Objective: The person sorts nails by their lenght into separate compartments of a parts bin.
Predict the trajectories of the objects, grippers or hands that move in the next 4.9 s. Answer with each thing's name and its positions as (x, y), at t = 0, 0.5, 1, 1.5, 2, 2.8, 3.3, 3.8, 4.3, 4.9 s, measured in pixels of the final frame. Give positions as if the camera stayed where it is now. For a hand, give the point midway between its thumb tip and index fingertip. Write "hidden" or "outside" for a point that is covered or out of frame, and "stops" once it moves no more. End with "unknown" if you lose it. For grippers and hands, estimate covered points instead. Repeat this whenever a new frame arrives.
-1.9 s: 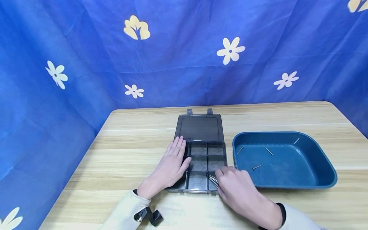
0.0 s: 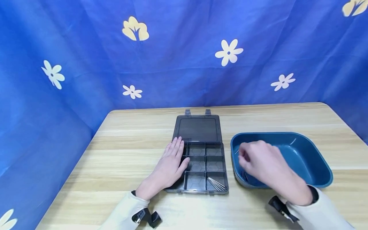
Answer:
short silver nail: (254, 168) (254, 168) (253, 167) (252, 167) (253, 163) (246, 158) (230, 160) (217, 165) (208, 170) (196, 175)
right hand: (233, 159) (245, 164) (246, 168) (246, 169) (246, 165) (238, 160) (225, 163) (209, 167) (201, 172) (188, 178)

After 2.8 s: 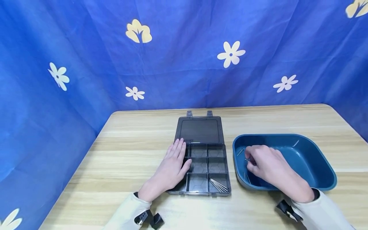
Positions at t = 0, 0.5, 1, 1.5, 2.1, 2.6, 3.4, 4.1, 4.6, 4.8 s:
short silver nail: (248, 160) (232, 162) (219, 166) (210, 171) (198, 176) (195, 178) (193, 181) stops
right hand: (240, 162) (227, 165) (211, 169) (203, 173) (191, 179) (187, 178) (180, 175) (180, 176) unknown

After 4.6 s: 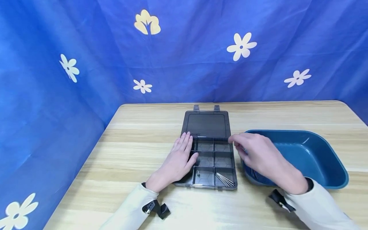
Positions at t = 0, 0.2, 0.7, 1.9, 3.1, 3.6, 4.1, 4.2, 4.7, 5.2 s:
short silver nail: (255, 174) (255, 174) (255, 174) (255, 174) (258, 148) (247, 147) (224, 161) (218, 165) (208, 174) (207, 175)

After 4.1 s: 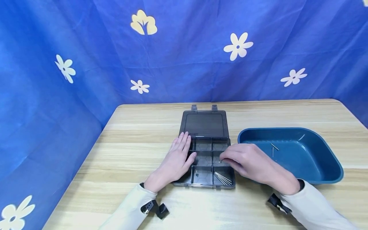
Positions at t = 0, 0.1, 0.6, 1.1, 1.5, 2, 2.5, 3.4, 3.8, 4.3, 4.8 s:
short silver nail: (222, 160) (216, 164) (206, 173) stops
right hand: (212, 161) (206, 164) (196, 174) (195, 175) (195, 174) (194, 175) (209, 160) (242, 152) (243, 172) (250, 175) (264, 154)

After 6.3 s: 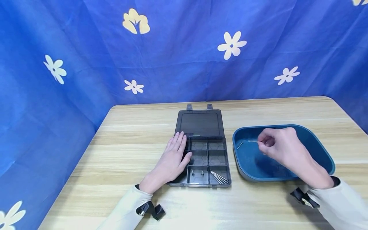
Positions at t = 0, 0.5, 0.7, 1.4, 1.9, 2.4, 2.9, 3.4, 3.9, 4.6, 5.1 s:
short silver nail: (253, 141) (225, 155) (210, 163) (195, 173) stops
right hand: (250, 145) (216, 153) (201, 162) (187, 174) (188, 174) (188, 174) (206, 154) (250, 135) (257, 143) (261, 147) (261, 153)

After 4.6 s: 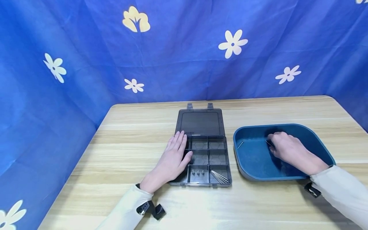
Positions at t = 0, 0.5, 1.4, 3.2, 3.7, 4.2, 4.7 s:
short silver nail: (269, 144) (266, 149) (261, 141) (198, 168) (191, 176) stops
right hand: (261, 147) (262, 153) (255, 141) (189, 171) (182, 178) (182, 177) (182, 173)

